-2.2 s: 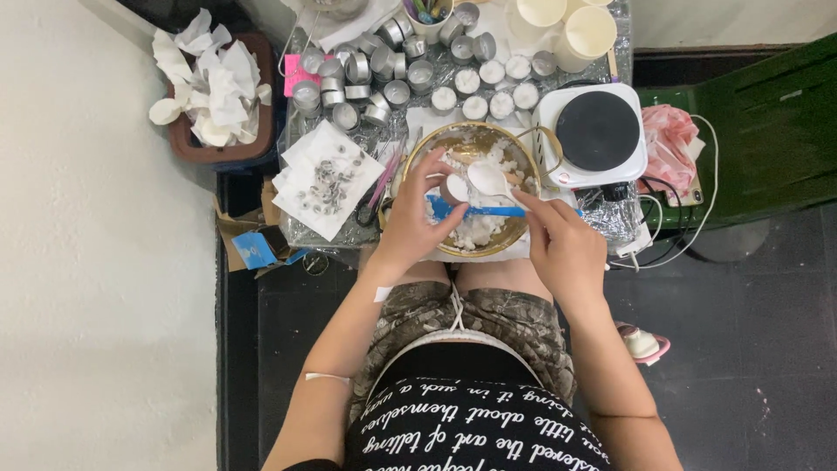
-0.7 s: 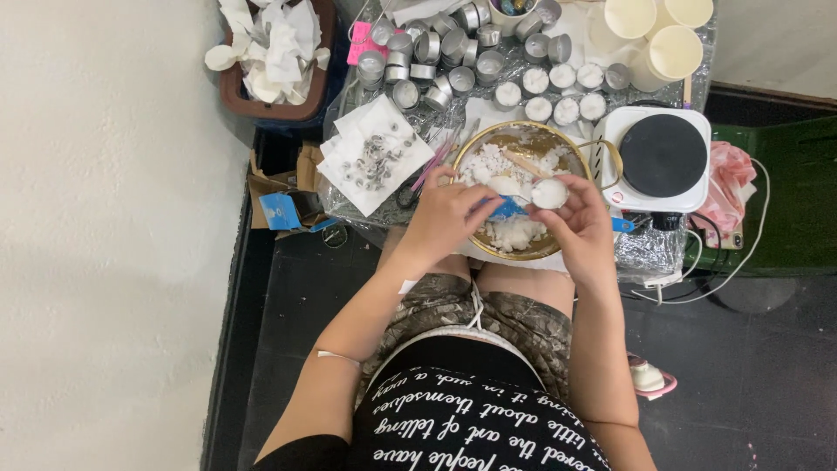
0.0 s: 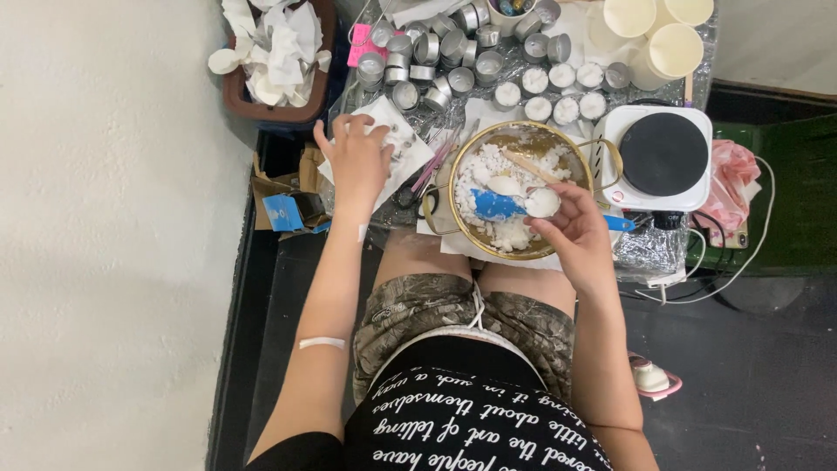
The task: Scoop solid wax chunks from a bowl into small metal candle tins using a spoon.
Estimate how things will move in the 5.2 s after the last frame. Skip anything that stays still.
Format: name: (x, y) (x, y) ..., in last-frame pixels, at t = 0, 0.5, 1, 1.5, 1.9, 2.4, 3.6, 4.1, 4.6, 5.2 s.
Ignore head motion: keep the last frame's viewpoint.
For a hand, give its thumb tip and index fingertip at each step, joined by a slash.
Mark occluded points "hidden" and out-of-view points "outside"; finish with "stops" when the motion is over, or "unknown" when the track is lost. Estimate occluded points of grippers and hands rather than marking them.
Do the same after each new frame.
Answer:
small metal tin with white wax: (543, 203) (528, 208) (521, 211) (518, 215) (518, 217) (527, 207) (547, 192) (552, 195) (544, 199) (540, 199)
small wick with metal base: hidden hidden hidden hidden hidden (411, 132) hidden hidden hidden (545, 196)
left hand: (390, 151)/(388, 133) (392, 125)/(381, 125) (386, 130)/(374, 126) (418, 139)/(412, 131) (403, 132)/(401, 128) (419, 140)/(420, 124) (511, 198)/(520, 180) (502, 174)/(497, 177) (551, 193)/(542, 178) (549, 209)/(542, 183)
right hand: (536, 223)/(550, 187) (525, 228)/(534, 194) (519, 231)/(527, 197) (515, 235)/(523, 201) (515, 236)/(522, 202) (518, 228)/(528, 188) (530, 209)/(548, 168) (537, 213)/(561, 173) (526, 218)/(551, 178) (525, 217)/(548, 179)

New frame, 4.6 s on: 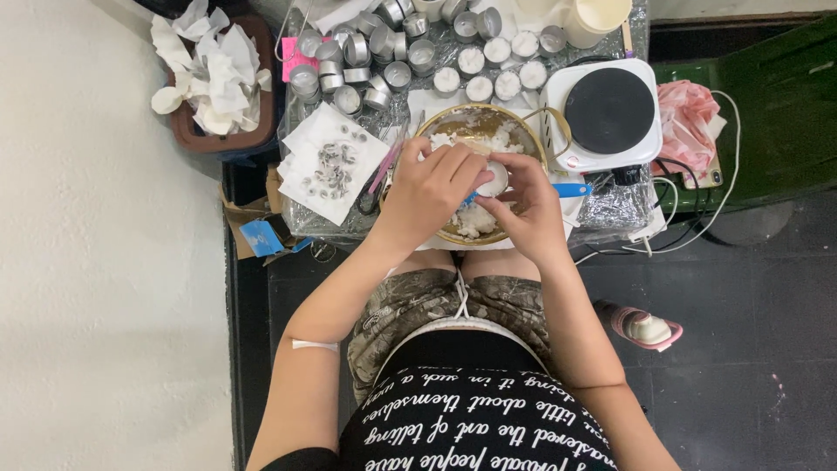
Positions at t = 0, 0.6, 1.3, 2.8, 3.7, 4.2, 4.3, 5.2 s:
small metal tin with white wax: (493, 179) (490, 179) (488, 184) (437, 168) (417, 161) (473, 165) (478, 164) (479, 169)
white plastic spoon: hidden hidden hidden (492, 184) (467, 177) (518, 151) (521, 155) (517, 169)
small wick with metal base: hidden (484, 178) hidden (438, 167) (418, 160) (473, 163) (478, 162) hidden
left hand: (490, 173)/(478, 160) (491, 190)/(479, 165) (477, 190)/(478, 184) (447, 186)/(419, 153) (424, 178)/(404, 152) (464, 180)/(466, 145) (469, 178)/(472, 143) (463, 179)/(473, 144)
right hand: (480, 201)/(495, 157) (480, 200)/(493, 159) (476, 206)/(488, 164) (519, 207)/(524, 189) (492, 181)/(484, 176) (556, 179)/(552, 160) (558, 183)/(555, 164) (562, 211)/(539, 179)

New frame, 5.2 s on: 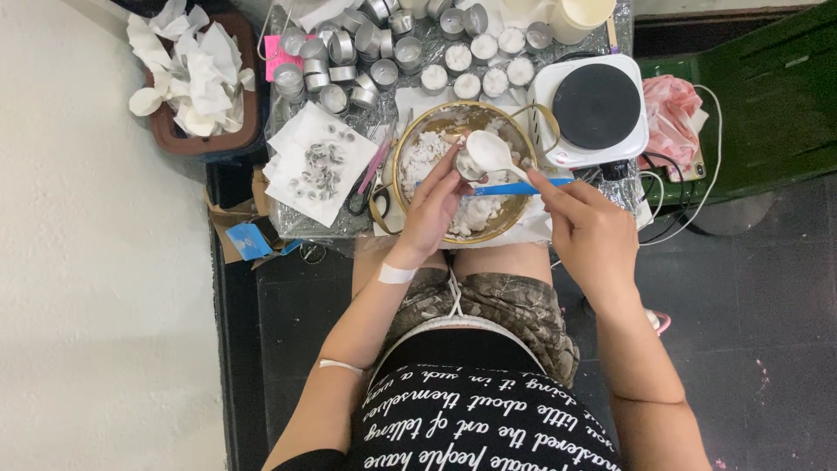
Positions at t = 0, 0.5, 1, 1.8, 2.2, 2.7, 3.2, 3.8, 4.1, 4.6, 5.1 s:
small metal tin with white wax: (469, 165) (476, 171) (471, 177) (470, 178) (470, 180) (470, 186) (478, 179) (470, 184) (469, 179) stops
white plastic spoon: (507, 164) (533, 137) (484, 142) (473, 138) (469, 153) (470, 173) (486, 141) (481, 135) (484, 138) (484, 126) (482, 127)
left hand: (454, 175)/(462, 140) (455, 181)/(464, 149) (464, 182)/(470, 159) (462, 190)/(465, 157) (465, 185)/(470, 163) (461, 176)/(471, 173) (468, 175)/(475, 163) (465, 192)/(472, 162) (466, 184)/(470, 160) (460, 170)/(467, 155) (461, 175)/(470, 153)
right hand: (553, 204)/(530, 173) (516, 189)/(523, 171) (477, 178)/(483, 167) (475, 179)/(480, 170) (482, 183)/(480, 171) (487, 199)/(489, 185) (479, 188)/(488, 169) (479, 181)/(479, 171) (477, 190)/(475, 166) (472, 177)/(475, 160) (470, 183)/(474, 158)

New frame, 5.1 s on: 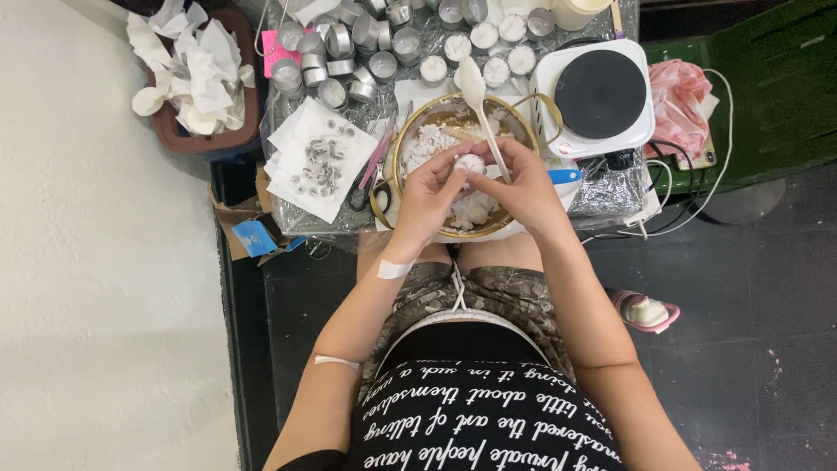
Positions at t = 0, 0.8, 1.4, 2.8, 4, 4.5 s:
small metal tin with white wax: (469, 167) (473, 173) (478, 172) (423, 129) (413, 89) (413, 89)
white plastic spoon: (483, 118) (493, 115) (502, 103) (510, 123) (518, 119) (516, 128)
empty metal candle tin: (407, 43) (407, 43) (407, 43) (407, 43) (407, 43) (415, 97)
left hand: (461, 167)/(471, 145) (462, 168)/(473, 149) (454, 185)/(459, 159) (442, 145)/(406, 85) (405, 134)/(404, 130) (403, 68)/(405, 42)
right hand: (470, 176)/(474, 151) (480, 165)/(480, 157) (482, 158)/(492, 155) (491, 174)/(489, 165) (519, 157)/(496, 157) (522, 162)/(495, 164)

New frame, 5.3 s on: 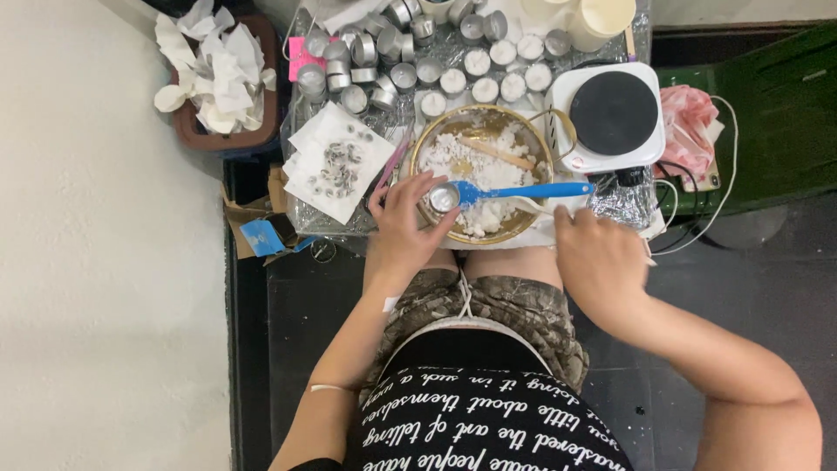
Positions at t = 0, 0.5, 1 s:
white plastic spoon: (534, 205) (509, 207) (524, 197)
right hand: (572, 230)/(565, 211) (536, 216)/(524, 212) (559, 219)/(547, 199)

